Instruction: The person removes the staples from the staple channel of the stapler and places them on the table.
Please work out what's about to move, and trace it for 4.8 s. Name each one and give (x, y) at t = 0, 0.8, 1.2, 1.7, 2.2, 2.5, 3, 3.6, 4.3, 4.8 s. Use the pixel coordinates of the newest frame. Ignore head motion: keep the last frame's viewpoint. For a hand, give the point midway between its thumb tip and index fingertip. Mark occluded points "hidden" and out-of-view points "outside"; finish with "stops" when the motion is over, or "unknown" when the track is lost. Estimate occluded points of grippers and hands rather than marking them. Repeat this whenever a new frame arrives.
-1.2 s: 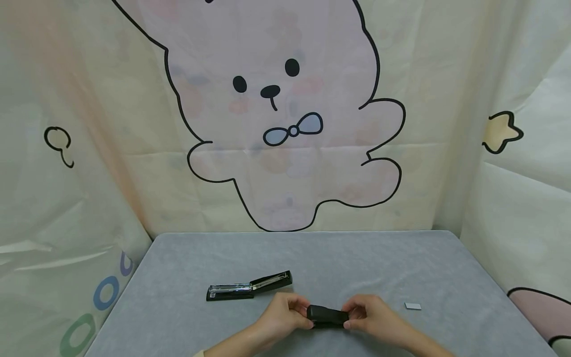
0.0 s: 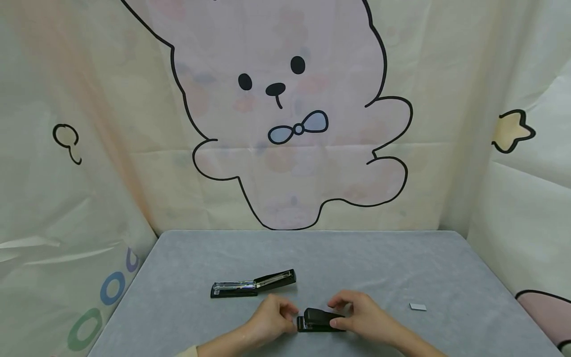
black stapler with orange slider: (322, 320) (321, 321) (320, 320) (325, 321) (331, 321) (336, 320) (341, 322) (342, 323) (342, 324) (336, 324)
right hand: (333, 319) (316, 321) (318, 321) (331, 315) (350, 313) (361, 314) (374, 321) (381, 326) (367, 317) (343, 326)

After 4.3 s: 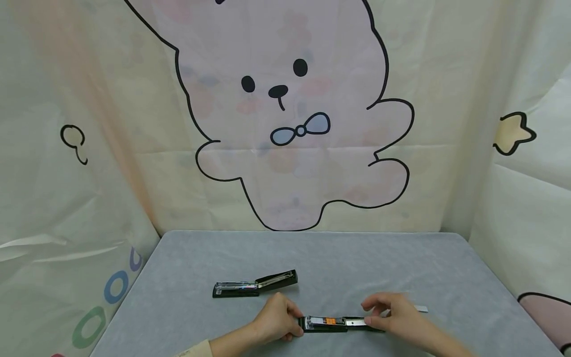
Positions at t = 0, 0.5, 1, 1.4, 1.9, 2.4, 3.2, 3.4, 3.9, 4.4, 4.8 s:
silver strip of staples: (317, 320) (317, 320) (317, 320) (315, 321) (314, 321) (313, 320) (315, 317) (321, 314) (348, 310) (373, 311) (397, 316)
right hand: (368, 318) (344, 326) (332, 333) (326, 332) (324, 327) (320, 324) (322, 322) (329, 319) (357, 313) (384, 313) (408, 318)

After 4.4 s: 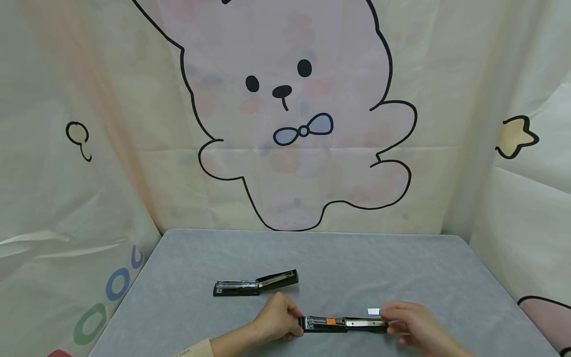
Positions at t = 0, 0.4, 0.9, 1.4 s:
silver strip of staples: (374, 311) (398, 317) (417, 323) (421, 325)
right hand: (384, 314) (408, 319) (426, 328) (431, 331)

